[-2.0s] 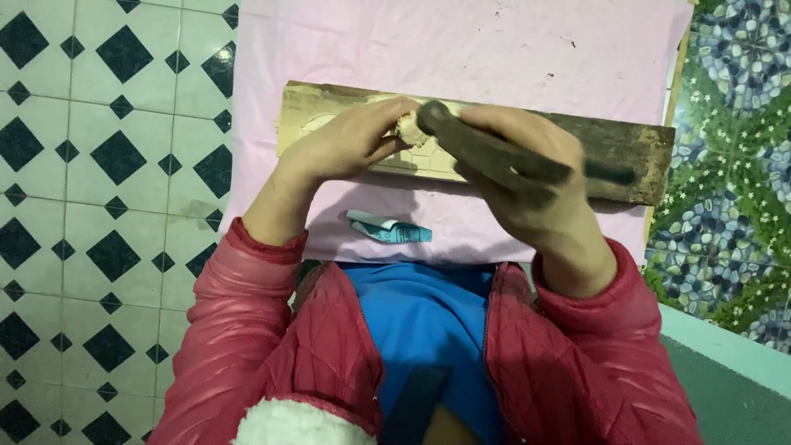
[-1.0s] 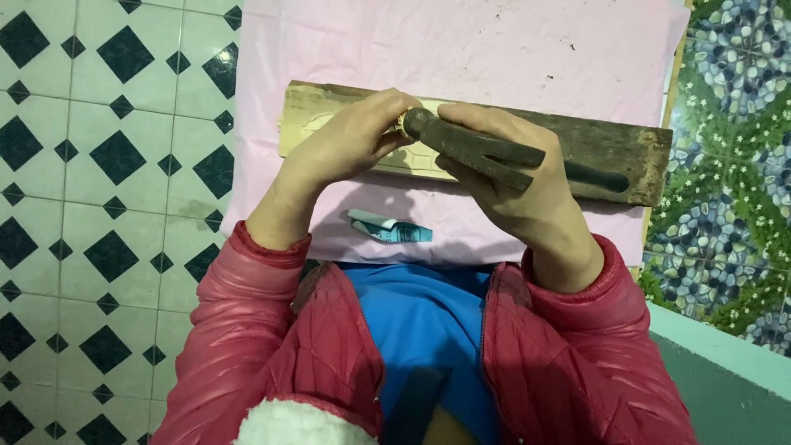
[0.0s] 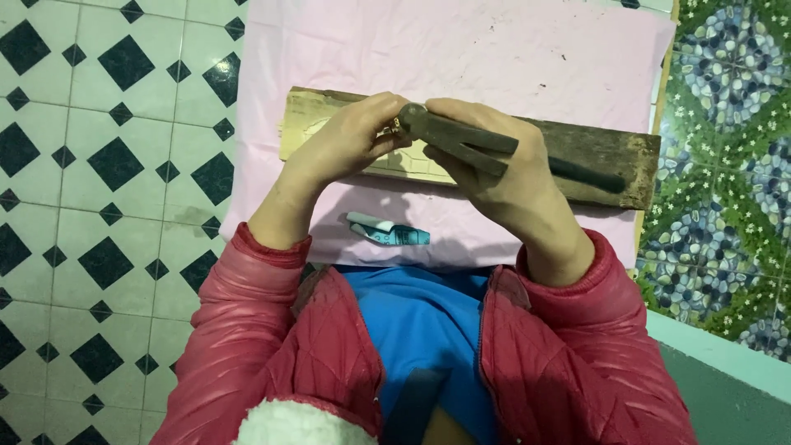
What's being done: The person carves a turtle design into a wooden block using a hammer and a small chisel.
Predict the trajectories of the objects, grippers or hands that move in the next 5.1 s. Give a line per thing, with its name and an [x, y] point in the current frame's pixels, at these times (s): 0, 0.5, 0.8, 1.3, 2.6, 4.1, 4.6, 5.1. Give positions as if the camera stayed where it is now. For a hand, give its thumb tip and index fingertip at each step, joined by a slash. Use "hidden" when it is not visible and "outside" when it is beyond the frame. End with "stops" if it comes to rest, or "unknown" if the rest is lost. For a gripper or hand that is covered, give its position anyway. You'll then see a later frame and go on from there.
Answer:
claw hammer with black handle: [460, 136] [470, 145] [466, 138] [503, 139] [527, 194] [283, 45] [293, 46] [444, 78]
small wooden-handled chisel: [397, 125] [396, 117] [392, 121] [358, 94] [329, 98] [328, 98] [331, 103] [337, 111]
left hand: [411, 139]/[410, 125] [409, 140]/[384, 121] [407, 142]/[397, 119] [383, 107]/[374, 76] [338, 83]/[335, 64] [351, 92]/[329, 79] [351, 98]/[329, 84] [359, 113]/[347, 93]
right hand: [427, 148]/[431, 109] [438, 159]/[441, 117] [432, 150]/[440, 107] [472, 153]/[480, 114] [507, 209]/[510, 174] [275, 53]/[270, 64] [306, 80]/[299, 93] [433, 110]/[422, 60]

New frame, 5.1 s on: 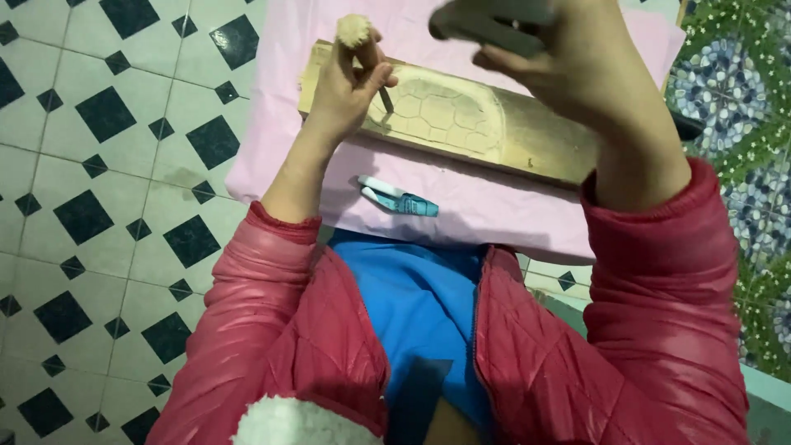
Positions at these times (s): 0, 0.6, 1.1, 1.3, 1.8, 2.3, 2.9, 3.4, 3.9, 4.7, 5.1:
claw hammer with black handle: [497, 19] [561, 17] [536, 19] [530, 30] [537, 29] [528, 21] [552, 31] [564, 39] [570, 54] [597, 74] [575, 67]
small wooden-handled chisel: [368, 59] [438, 58] [442, 69] [442, 65] [445, 67] [443, 65] [456, 68] [460, 68] [470, 83] [472, 82] [472, 94]
left hand: [390, 65]/[380, 42] [436, 86]/[452, 34] [440, 92]/[454, 63] [444, 91]/[457, 46] [450, 94]/[452, 59] [452, 92]/[448, 54] [461, 94]/[462, 58] [461, 96]/[470, 54] [467, 105]/[488, 62] [466, 109]/[478, 75] [468, 121]/[477, 92]
right hand: [478, 54]/outside [516, 36]/[527, 23] [490, 41]/[490, 3] [495, 48]/[487, 23] [496, 48]/[492, 20] [493, 39]/[487, 11] [512, 48]/[507, 23] [523, 56]/[513, 36] [529, 68]/[525, 42] [551, 86]/[562, 52] [513, 84]/[524, 50]

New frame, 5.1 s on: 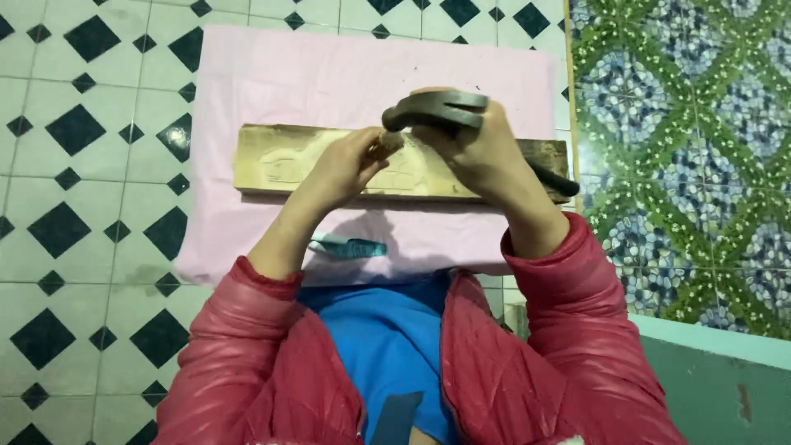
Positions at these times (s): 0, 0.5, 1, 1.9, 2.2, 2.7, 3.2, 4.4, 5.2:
claw hammer with black handle: [438, 110] [451, 129] [429, 115] [440, 151] [318, 142] [322, 158] [341, 168] [395, 149] [375, 163]
small wooden-handled chisel: [384, 145] [379, 140] [375, 141] [288, 171] [311, 170] [314, 177] [318, 185] [317, 178] [260, 175]
left hand: [388, 167]/[389, 142] [383, 165]/[382, 140] [380, 159]/[377, 146] [318, 166]/[306, 165] [324, 169]/[281, 153] [333, 174]/[315, 154] [340, 180]/[321, 170] [338, 179]/[326, 171] [291, 171]/[275, 165]
right hand: [393, 132]/[396, 106] [417, 145]/[417, 116] [406, 130]/[399, 107] [420, 171]/[413, 146] [295, 177]/[290, 152] [307, 174]/[296, 152] [326, 183]/[317, 154] [370, 174]/[363, 131] [355, 189]/[338, 146]

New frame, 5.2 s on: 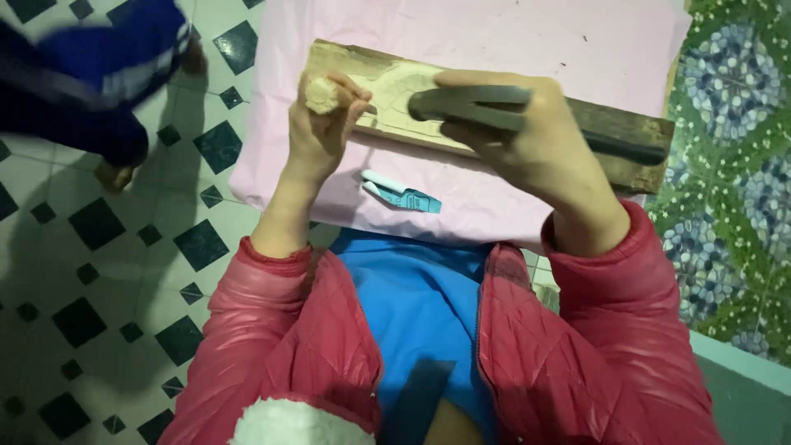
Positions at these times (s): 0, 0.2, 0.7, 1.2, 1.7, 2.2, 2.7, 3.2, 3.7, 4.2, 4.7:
claw hammer with black handle: [475, 105] [488, 97] [427, 84] [374, 38] [355, 68] [430, 45] [401, 48] [443, 33] [289, 42] [316, 26] [289, 20]
small wooden-handled chisel: [332, 98] [350, 102] [346, 111] [345, 106] [344, 100] [343, 96] [344, 96] [305, 81] [295, 74] [286, 67] [308, 83]
left hand: [366, 100]/[351, 89] [380, 106]/[363, 96] [372, 111]/[358, 92] [370, 105]/[351, 84] [359, 105]/[358, 108] [379, 97]/[349, 82] [373, 92]/[348, 71] [335, 81]/[321, 73] [342, 96]/[335, 96] [338, 81]/[318, 51] [339, 79]/[327, 79]
right hand: [442, 132]/[437, 77] [455, 123]/[454, 75] [391, 123]/[385, 52] [326, 89]/outside [330, 101]/[329, 55] [394, 81]/[393, 25] [366, 88]/[363, 25] [392, 69]/[392, 22] [278, 78]/[278, 61] [306, 71]/[310, 51] [288, 58]/[302, 50]

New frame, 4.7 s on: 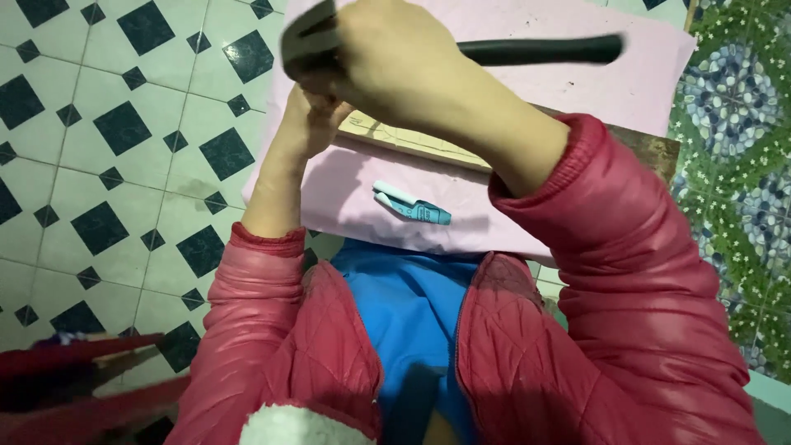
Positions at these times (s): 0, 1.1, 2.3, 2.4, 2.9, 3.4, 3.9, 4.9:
claw hammer with black handle: [316, 44] [345, 0] [510, 94] [532, 116] [513, 173] [470, 180] [431, 169] [435, 152]
small wooden-handled chisel: [324, 99] [349, 71] [326, 107] [330, 127] [368, 161] [393, 168] [376, 155] [340, 129]
left hand: [355, 96]/[342, 96] [366, 76]/[363, 80] [365, 111]/[345, 97] [363, 125]/[346, 114] [400, 156]/[382, 140] [411, 169]/[398, 144] [397, 146]/[392, 130] [366, 116]/[357, 114]
right hand: [314, 81]/[327, 73] [334, 30]/[349, 44] [474, 119]/[475, 81] [503, 136]/[505, 95] [476, 186]/[484, 155] [432, 191]/[434, 155] [402, 181]/[399, 142] [414, 162]/[415, 137]

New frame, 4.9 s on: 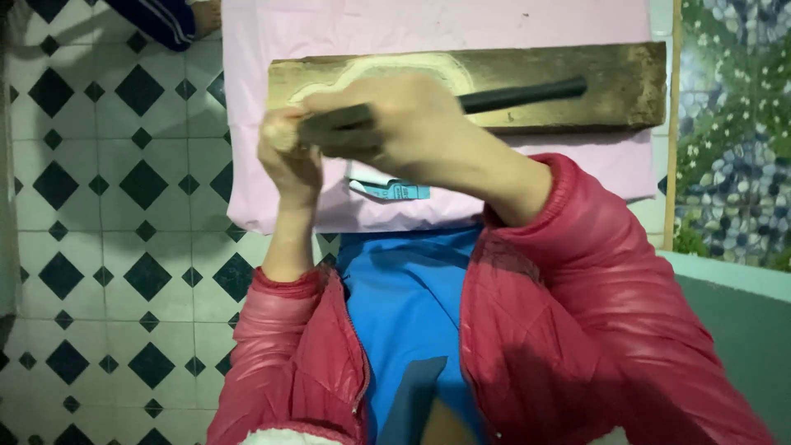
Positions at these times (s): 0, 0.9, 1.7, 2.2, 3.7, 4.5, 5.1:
claw hammer with black handle: [341, 129] [345, 114] [349, 110] [324, 115] [290, 117] [280, 120] [269, 121]
small wooden-handled chisel: [284, 132] hidden [316, 119] hidden [278, 130] [267, 129] hidden
left hand: [307, 113]/[296, 113] [342, 115]/[328, 115] [337, 110]/[315, 120] [321, 108]/[314, 114] [302, 114]/[299, 112] [287, 112]/[285, 116] [288, 114]/[289, 108]
right hand: [323, 144]/[316, 119] [320, 150]/[308, 93] [326, 149]/[311, 85] [298, 151]/[284, 87] [272, 156]/[249, 94] [258, 150]/[228, 97] [250, 148]/[265, 126]

